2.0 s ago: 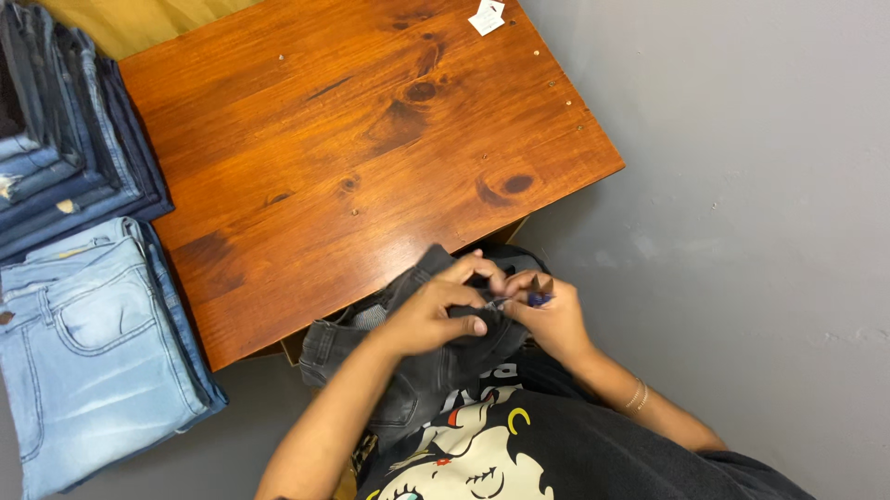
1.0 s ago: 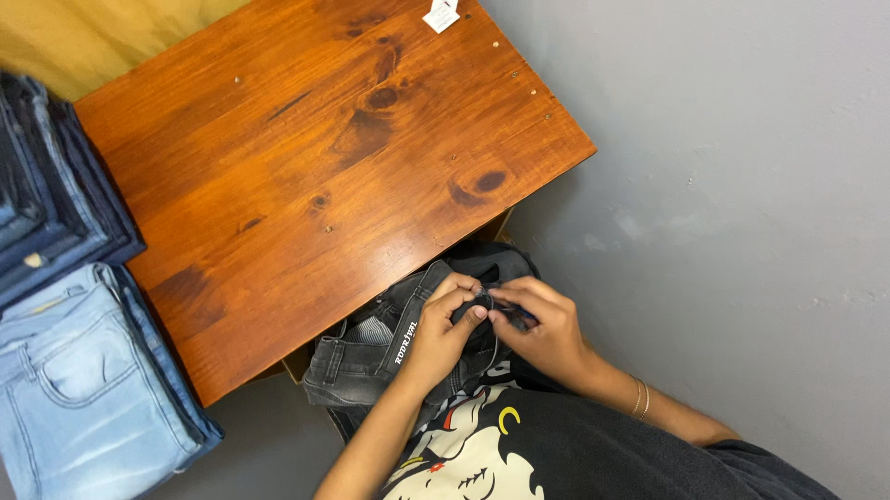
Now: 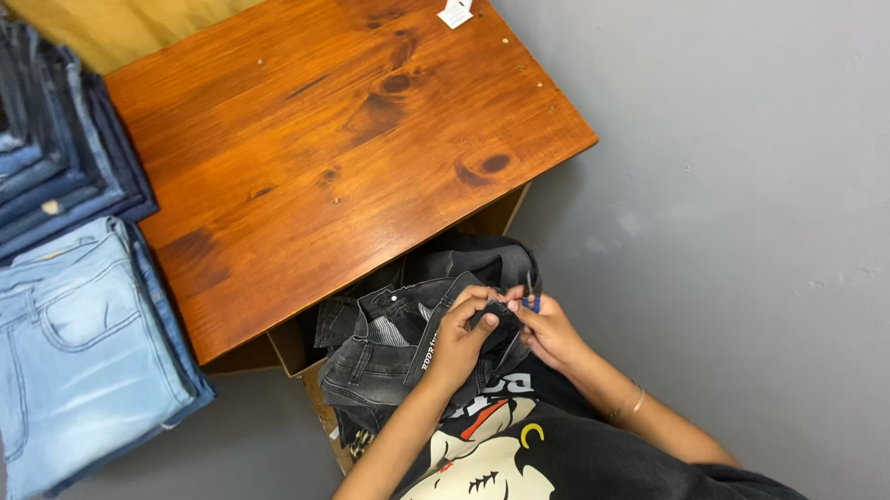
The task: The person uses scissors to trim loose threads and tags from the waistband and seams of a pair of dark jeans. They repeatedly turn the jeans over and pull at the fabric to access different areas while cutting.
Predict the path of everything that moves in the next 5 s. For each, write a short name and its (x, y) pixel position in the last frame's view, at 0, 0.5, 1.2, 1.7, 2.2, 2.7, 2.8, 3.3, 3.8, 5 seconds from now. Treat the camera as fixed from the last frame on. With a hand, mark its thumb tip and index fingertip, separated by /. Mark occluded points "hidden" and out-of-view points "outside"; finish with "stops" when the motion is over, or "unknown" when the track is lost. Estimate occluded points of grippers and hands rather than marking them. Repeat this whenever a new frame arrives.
blue-handled thread snips: (531, 297) (527, 323) (526, 316) (515, 315) (511, 314) (512, 314) (513, 314) (513, 315) (577, 297) (589, 290)
right hand: (508, 301)/(508, 295) (505, 316)/(504, 313) (500, 314)/(511, 323) (517, 319)/(502, 300) (508, 316)/(496, 299) (510, 316)/(500, 301) (511, 315)/(501, 302) (509, 314)/(499, 302) (568, 285)/(556, 275) (575, 299)/(568, 282)

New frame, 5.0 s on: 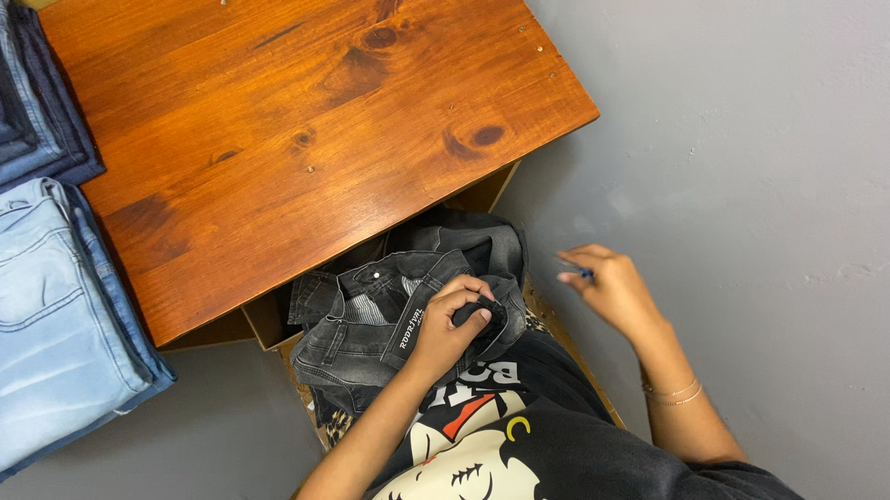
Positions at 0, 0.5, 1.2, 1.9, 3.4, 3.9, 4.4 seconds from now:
blue-handled thread snips: (580, 272) (513, 314) (533, 294) (498, 300) stops
left hand: (492, 308)/(486, 313) (486, 300)/(486, 307) (470, 286)/(474, 292) stops
right hand: (564, 281)/(558, 262) (498, 300)/(495, 302) (527, 295)/(513, 270) (498, 308)/(495, 285) (499, 308)/(494, 285) (497, 304)/(490, 284) (503, 302)/(495, 286)

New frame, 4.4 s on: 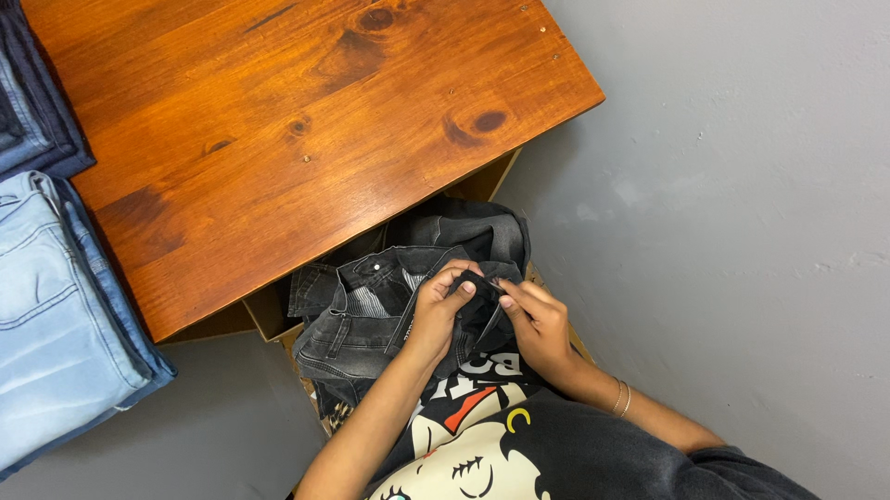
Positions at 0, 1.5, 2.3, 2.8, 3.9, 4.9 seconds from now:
dark gray jeans: (406, 296) (404, 302) (383, 313) (383, 316) (408, 318) (399, 319)
blue-handled thread snips: (503, 293) (534, 280) (509, 348) (493, 342) (555, 270) (566, 275)
left hand: (477, 280)/(479, 285) (496, 300)/(496, 307) (468, 302)/(459, 297) (460, 296)/(456, 298) (392, 287)/(381, 266) (360, 334)/(363, 329)
right hand: (506, 294)/(497, 279) (508, 272)/(504, 287) (478, 327)/(483, 330) (469, 324)/(473, 332) (520, 273)/(526, 280) (527, 281)/(536, 282)

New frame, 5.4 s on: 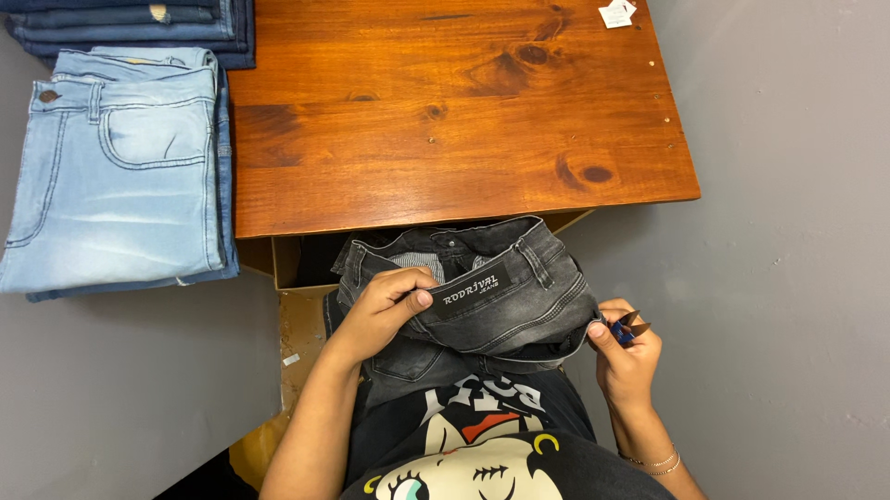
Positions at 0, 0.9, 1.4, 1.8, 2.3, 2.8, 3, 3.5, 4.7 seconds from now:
dark gray jeans: (467, 306) (472, 301) (473, 301) (469, 302) (468, 303) (471, 302) (470, 303) (468, 302) (478, 288)
blue-handled thread snips: (627, 329) (641, 312) (640, 314) (638, 312) (639, 314) (639, 317) (638, 316) (638, 317) (583, 327)
left hand: (435, 291)/(437, 303) (439, 291)/(437, 284) (410, 291)/(413, 294) (332, 291)/(312, 311) (439, 296)/(437, 294) (378, 299)/(378, 302) (317, 325)/(322, 329) (442, 295)/(440, 293) (406, 307)/(417, 285)
right hand: (589, 322)/(593, 327) (617, 307)/(615, 317) (615, 308)/(613, 318) (612, 307)/(612, 317) (611, 309)/(610, 316) (611, 312)/(610, 320) (610, 311)/(608, 320) (608, 311)/(606, 318) (563, 309)/(562, 300)

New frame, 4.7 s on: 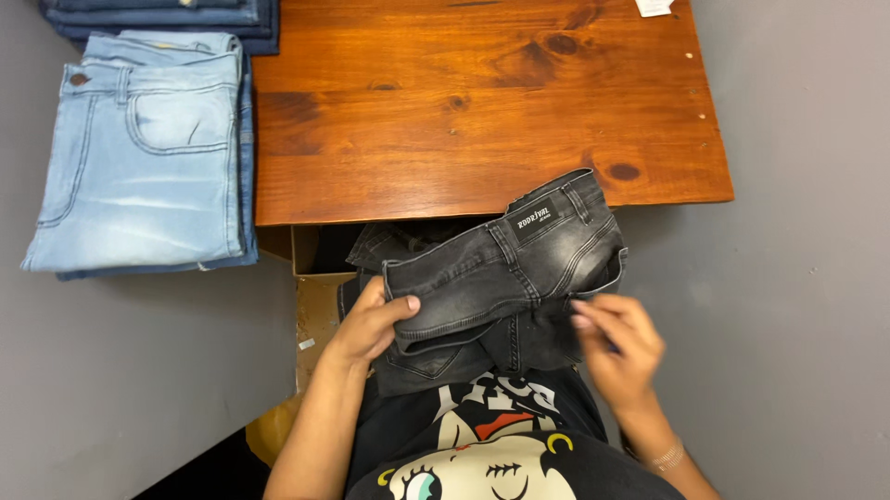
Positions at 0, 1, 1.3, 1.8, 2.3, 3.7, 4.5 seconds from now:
blue-handled thread snips: (601, 331) (589, 317) (663, 311) (558, 381) (593, 365) (587, 346) (536, 319)
left hand: (420, 301)/(432, 279) (424, 322)/(443, 282) (450, 330)/(459, 292) (519, 355)/(513, 351) (503, 339)/(492, 339) (489, 324)/(473, 325) (489, 322)/(486, 301)
right hand: (581, 311)/(580, 302) (573, 302)/(570, 308) (657, 314)/(645, 289) (534, 340)/(525, 342) (570, 335)/(565, 344) (552, 338)/(557, 320) (540, 323)/(539, 302)

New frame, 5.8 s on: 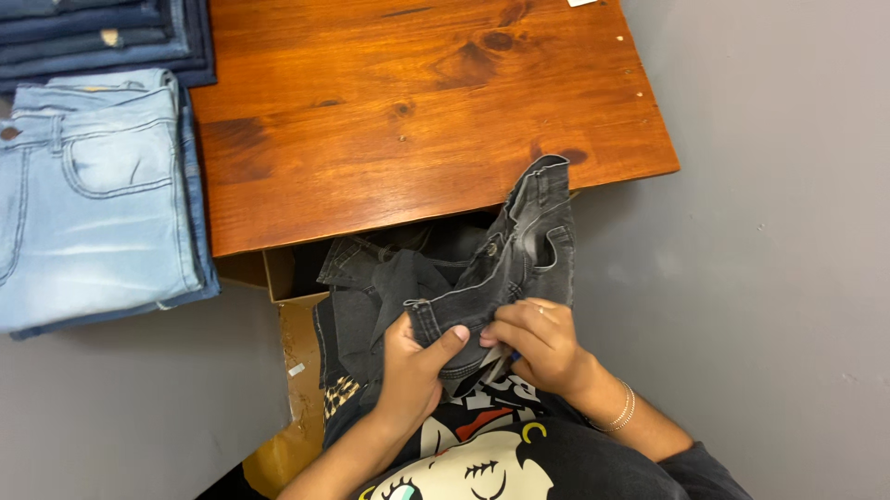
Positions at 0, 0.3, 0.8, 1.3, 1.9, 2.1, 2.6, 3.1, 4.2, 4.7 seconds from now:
blue-handled thread snips: (501, 364) (563, 314) (594, 307) (550, 319) (516, 357) (507, 355) (522, 344) (537, 357) (542, 333) (538, 331)
left hand: (467, 328)/(460, 314) (456, 327)/(450, 313) (490, 368)/(467, 369) (418, 312)/(403, 274) (480, 331)/(483, 332) (478, 326)/(479, 329) (477, 341)/(484, 342) (491, 336)/(504, 323) (528, 329)/(536, 329) (528, 329)/(535, 328)
right hand: (498, 333)/(490, 334) (592, 321)/(574, 318) (571, 286)/(555, 265) (517, 309)/(513, 297) (491, 336)/(494, 316) (495, 330)/(490, 314) (497, 332)/(490, 327) (505, 345)/(509, 320) (543, 348)/(536, 316) (547, 341)/(538, 316)

